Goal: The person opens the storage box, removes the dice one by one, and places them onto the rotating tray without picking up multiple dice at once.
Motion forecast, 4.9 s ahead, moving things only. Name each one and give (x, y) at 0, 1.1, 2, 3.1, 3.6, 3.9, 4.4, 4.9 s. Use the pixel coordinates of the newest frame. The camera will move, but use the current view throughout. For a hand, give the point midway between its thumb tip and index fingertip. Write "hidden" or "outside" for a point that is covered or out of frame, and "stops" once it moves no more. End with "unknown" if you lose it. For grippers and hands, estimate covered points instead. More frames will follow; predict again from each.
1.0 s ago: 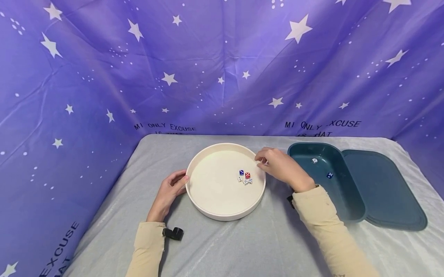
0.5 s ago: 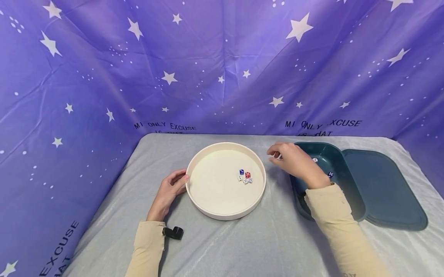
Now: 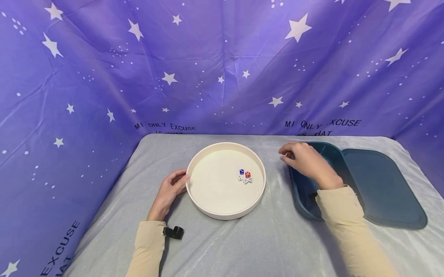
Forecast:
right hand: (283, 156) (303, 156) (311, 155) (315, 160) (317, 163) (317, 164) (316, 161) (311, 157)

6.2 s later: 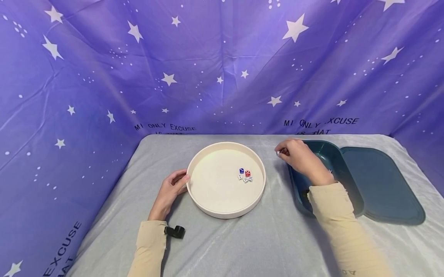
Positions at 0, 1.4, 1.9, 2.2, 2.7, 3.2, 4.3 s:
white die: (278, 152) (249, 163) (247, 166) stops
right hand: (281, 153) (253, 166) (249, 166) (248, 167) (252, 165) (262, 161) (287, 157)

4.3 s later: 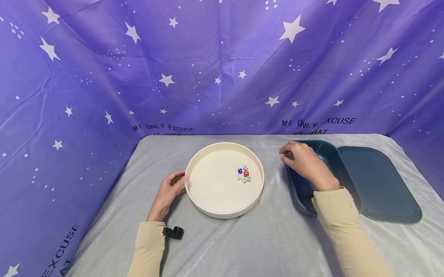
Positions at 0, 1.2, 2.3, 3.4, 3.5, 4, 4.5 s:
blue die: hidden hidden hidden (313, 167) (312, 165) (304, 162) (289, 157)
right hand: (285, 157) (312, 162) (321, 168) (320, 167) (318, 166) (307, 162) (292, 158)

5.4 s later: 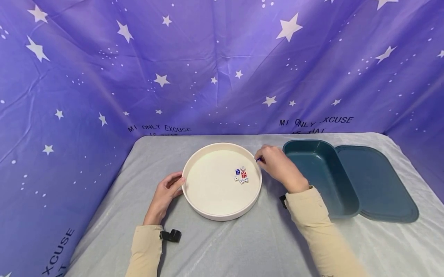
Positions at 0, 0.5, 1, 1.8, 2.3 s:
blue die: (257, 160) (247, 166) (238, 172) (238, 175) (239, 176)
right hand: (261, 162) (250, 168) (242, 173) (242, 173) (245, 169)

